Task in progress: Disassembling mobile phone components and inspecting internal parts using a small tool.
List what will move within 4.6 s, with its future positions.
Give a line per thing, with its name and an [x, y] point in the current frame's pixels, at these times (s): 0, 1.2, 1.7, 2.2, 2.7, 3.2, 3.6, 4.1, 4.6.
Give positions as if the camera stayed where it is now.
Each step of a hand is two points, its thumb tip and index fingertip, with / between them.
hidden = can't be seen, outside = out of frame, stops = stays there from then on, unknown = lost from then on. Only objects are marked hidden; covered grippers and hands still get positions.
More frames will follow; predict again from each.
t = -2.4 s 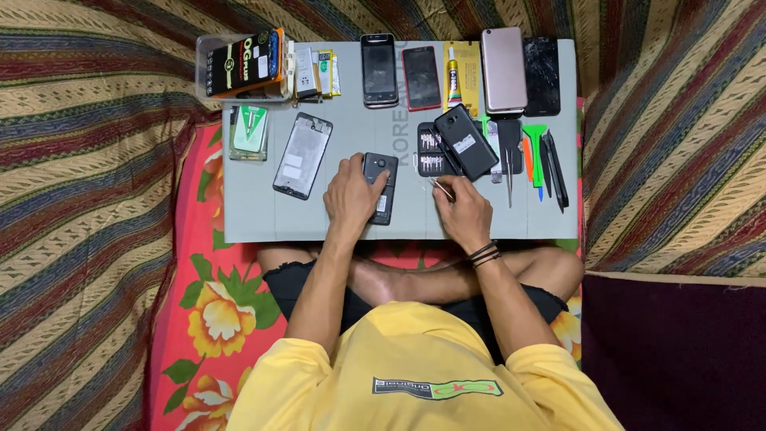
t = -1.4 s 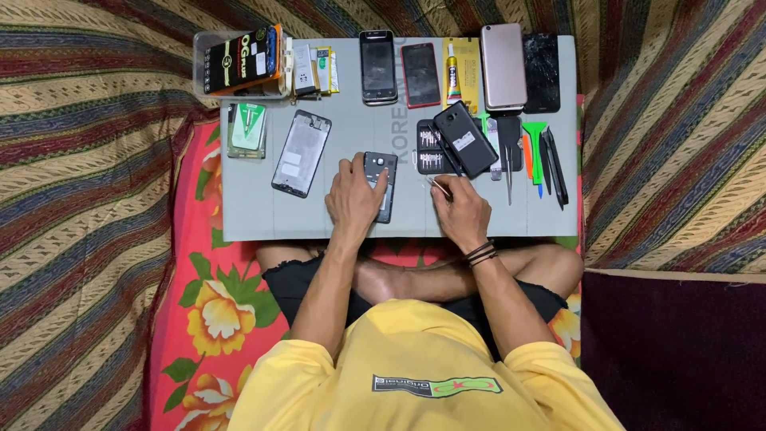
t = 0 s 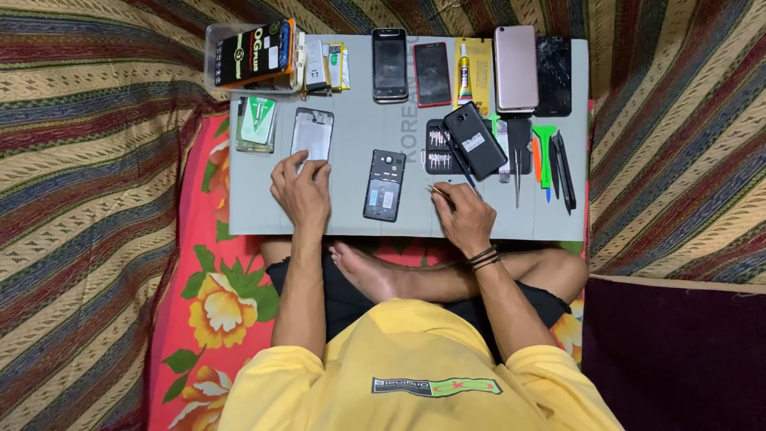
black phone with open back: [384, 186] [384, 186] [384, 186] [384, 186] [384, 186] [385, 183] [385, 184] [388, 182] [401, 175]
silver phone screen frame: [309, 148] [343, 132] [337, 147] stops
left hand: [330, 167]/[326, 167] [343, 141]/[347, 147] [357, 154]/[360, 155] [340, 149]/[340, 148] [334, 163]/[333, 161] [398, 203]/[371, 160] [401, 206]/[365, 159] [399, 197]/[374, 161] [398, 178]/[390, 161]

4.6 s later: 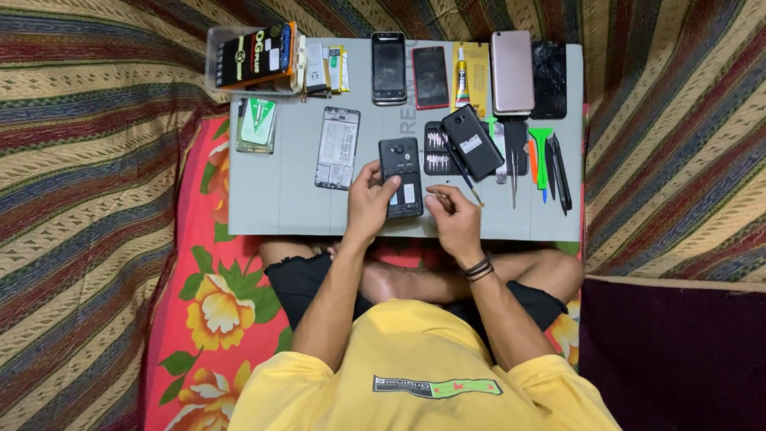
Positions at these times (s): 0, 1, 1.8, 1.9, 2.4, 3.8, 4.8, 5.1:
black phone with open back: [401, 177] [414, 166] [412, 153] [410, 155] [408, 151] [427, 187] stops
small copper-coloured screwdriver: [443, 199] [456, 190] [459, 182] [457, 182] [457, 177] [466, 169] [458, 171] [459, 167]
left hand: [399, 180]/[391, 163] [386, 163]/[397, 143] [367, 145]/[415, 125] [365, 141]/[425, 131] [366, 130]/[421, 118] [401, 164]/[443, 167] [420, 185]/[429, 150] [418, 182]/[427, 149]
right hand: [429, 201]/[429, 192] [443, 193]/[438, 193] [443, 186]/[436, 185] [442, 187]/[437, 187] [460, 179]/[453, 176] [474, 175]/[474, 171] [476, 174]/[467, 186] [465, 169]/[461, 173]

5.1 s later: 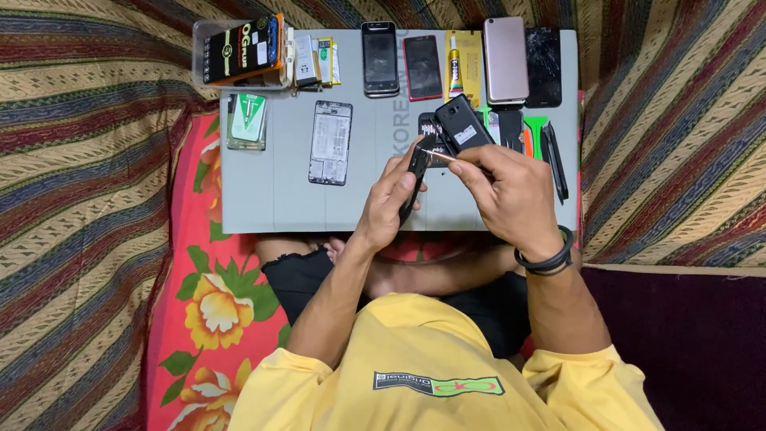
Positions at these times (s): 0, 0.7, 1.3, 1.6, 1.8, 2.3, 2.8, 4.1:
black phone with open back: [413, 178] [415, 181] [415, 184] [415, 184] [415, 185] [415, 186] [415, 184] [291, 173]
left hand: [410, 174]/[418, 140] [408, 173]/[418, 143] [407, 171]/[419, 146] [408, 171]/[418, 146] [407, 173]/[418, 148] [409, 171]/[417, 147] [409, 172]/[416, 147] [262, 166]/[297, 157]
right hand: [456, 161]/[453, 165] [456, 154]/[458, 160] [451, 156]/[454, 155] [452, 151]/[453, 154] [448, 163]/[448, 149] [450, 157]/[448, 157] [440, 166]/[444, 150] [337, 150]/[328, 138]

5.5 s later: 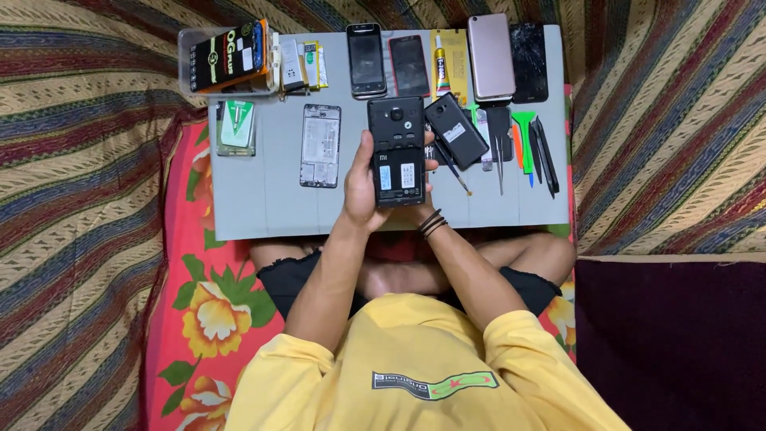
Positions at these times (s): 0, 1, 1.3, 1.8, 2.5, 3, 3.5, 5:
black phone with open back: [397, 151] [353, 166] [372, 171] [381, 178] [391, 191] [400, 195] [397, 197] [407, 201]
small copper-coloured screwdriver: hidden [425, 164] [437, 166] [437, 173] [440, 174] [454, 174] [450, 188] [449, 190]
left hand: [359, 129]/[412, 124] [319, 149]/[358, 138] [342, 151]/[380, 143] [355, 159]/[386, 156] [367, 172]/[394, 169] [368, 173]/[412, 171] [365, 172]/[413, 174] [399, 201]/[418, 189]
right hand: [393, 170]/[396, 151] [428, 175]/[426, 166] [435, 174]/[436, 163] [432, 178]/[435, 171] [440, 180]/[439, 174] [458, 180]/[456, 174] [448, 190]/[447, 184] [461, 189]/[456, 200]

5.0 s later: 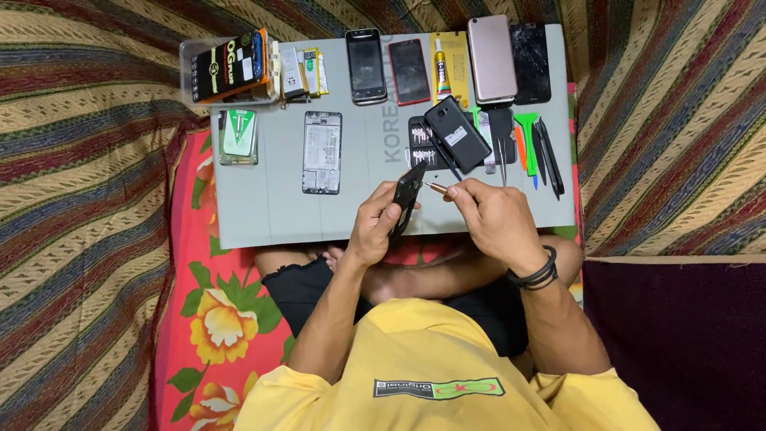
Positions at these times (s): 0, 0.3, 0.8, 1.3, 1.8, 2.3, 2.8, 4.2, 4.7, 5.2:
small copper-coloured screwdriver: [446, 192] [450, 189] [448, 188] [447, 189] [444, 185] [445, 184] [443, 184] [442, 181] [441, 182] [436, 179]
left hand: [396, 203]/[416, 191] [391, 195]/[418, 192] [363, 181]/[410, 180] [366, 182]/[413, 183] [392, 202]/[417, 191] [387, 195]/[416, 189] [388, 195]/[413, 193] [388, 191]/[413, 184] stops
right hand: [458, 190]/[454, 201] [448, 194]/[450, 188] [444, 193]/[445, 187] [444, 192]/[445, 186] [453, 186]/[452, 193] [439, 189]/[441, 185] [434, 188]/[443, 183] [442, 178]/[447, 181] [433, 187]/[436, 175] [432, 183]/[426, 176]

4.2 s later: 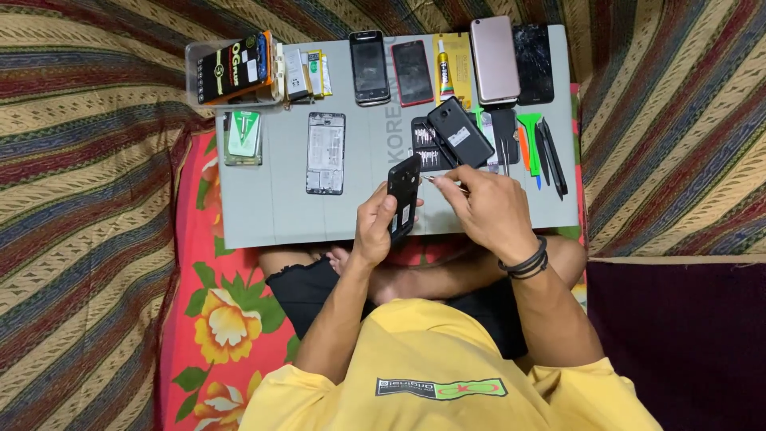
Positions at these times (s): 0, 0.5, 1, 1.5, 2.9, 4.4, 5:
black phone with open back: [402, 199] [400, 197] [398, 197] [394, 196] [285, 181] [391, 187] [398, 187]
small copper-coloured screwdriver: [446, 183] [445, 184] [441, 181] [435, 180] hidden [426, 175] [438, 178]
left hand: [393, 193]/[417, 185] [389, 192]/[414, 180] [388, 192]/[410, 182] [384, 192]/[406, 181] [257, 174]/[285, 164] [359, 173]/[404, 175] [379, 183]/[411, 180]
right hand: [446, 180]/[451, 183] [437, 189]/[440, 177] [436, 185]/[430, 178] [435, 182]/[426, 172] [342, 165]/[334, 154] [435, 176]/[430, 173] [444, 178]/[439, 175]

